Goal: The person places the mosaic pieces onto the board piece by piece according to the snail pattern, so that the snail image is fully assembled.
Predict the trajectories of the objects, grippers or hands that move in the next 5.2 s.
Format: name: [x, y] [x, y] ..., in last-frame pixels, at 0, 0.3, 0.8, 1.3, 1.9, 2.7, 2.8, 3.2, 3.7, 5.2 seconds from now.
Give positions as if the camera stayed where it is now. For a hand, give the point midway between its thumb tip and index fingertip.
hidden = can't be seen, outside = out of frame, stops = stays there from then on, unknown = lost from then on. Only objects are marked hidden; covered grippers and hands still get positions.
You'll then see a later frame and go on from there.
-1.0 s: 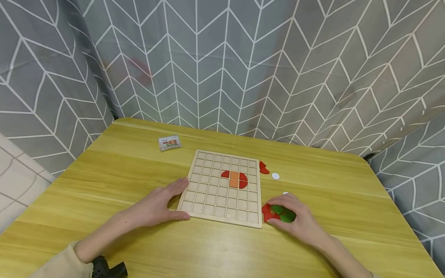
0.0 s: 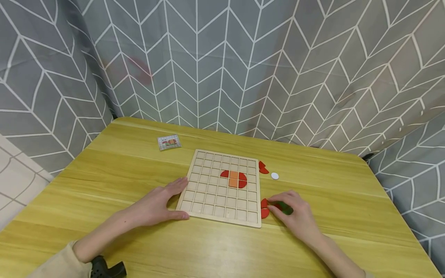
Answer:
red quarter-circle tile: [264, 203] [264, 203] [264, 203] [267, 202] [266, 195] [229, 179] [227, 179] [224, 180] stops
right hand: [268, 208] [265, 209] [264, 207] [267, 206] [266, 200] [228, 181] [226, 181] [222, 183] [223, 183] [237, 180]

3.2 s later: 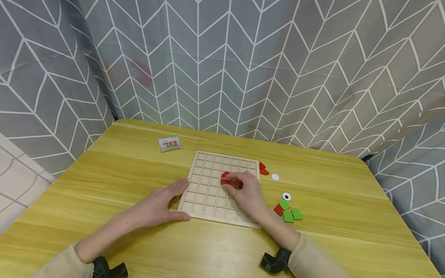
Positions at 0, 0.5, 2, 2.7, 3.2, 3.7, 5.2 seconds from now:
red quarter-circle tile: [278, 209] [278, 209] hidden [278, 208] [278, 205] [278, 204] [248, 188]
right hand: [223, 184] [224, 185] [238, 181] [277, 207] [278, 209] [278, 207] [247, 191]

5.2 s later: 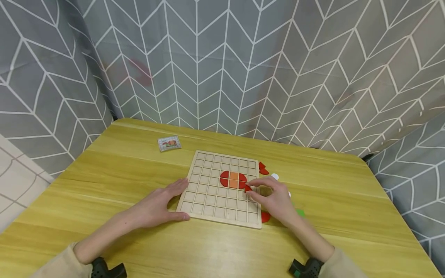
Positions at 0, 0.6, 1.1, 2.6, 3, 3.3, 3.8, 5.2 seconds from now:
red quarter-circle tile: [248, 188] [243, 194] stops
green square tile: [287, 204] [287, 204] [287, 204] hidden [288, 204] [287, 203] [287, 198] [246, 185]
right hand: [246, 191] [242, 198] [242, 198] [272, 195] [291, 202] [290, 204] [290, 201] [248, 188]

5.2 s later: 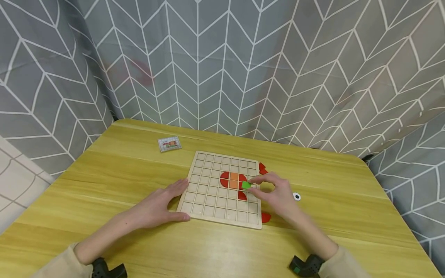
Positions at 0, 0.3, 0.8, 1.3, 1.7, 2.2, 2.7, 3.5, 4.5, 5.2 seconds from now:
green square tile: [246, 185] [238, 187] [234, 192] stops
green square tile: [290, 215] [290, 215] [290, 215] [290, 215] [290, 215] [290, 215] [290, 215] [289, 210] [288, 204] [251, 191]
right hand: [248, 188] [239, 190] [234, 196] [234, 196] [235, 197] [248, 190] [281, 201] [287, 213] [290, 208] [251, 194]

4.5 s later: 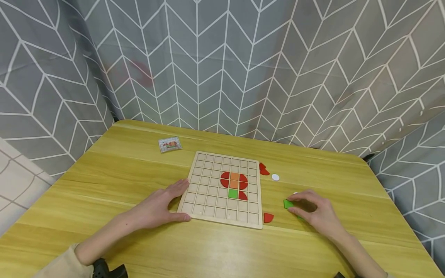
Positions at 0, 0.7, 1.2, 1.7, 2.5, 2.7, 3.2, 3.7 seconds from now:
green square tile: [289, 204] [252, 191] [229, 192] [225, 193] stops
right hand: [290, 208] [252, 194] [227, 194] [223, 195] [223, 196] [223, 195] [226, 193] [261, 199]

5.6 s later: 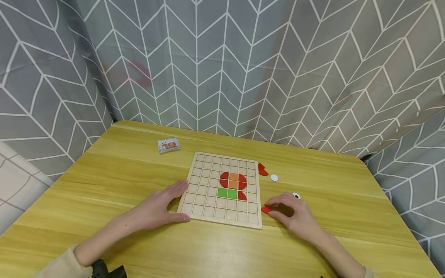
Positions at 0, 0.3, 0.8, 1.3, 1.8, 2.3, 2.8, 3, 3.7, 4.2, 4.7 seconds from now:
red quarter-circle tile: [266, 209] [266, 209] [256, 193] [230, 191] [214, 192] stops
right hand: [268, 212] [268, 212] [257, 197] [229, 195] [213, 195] stops

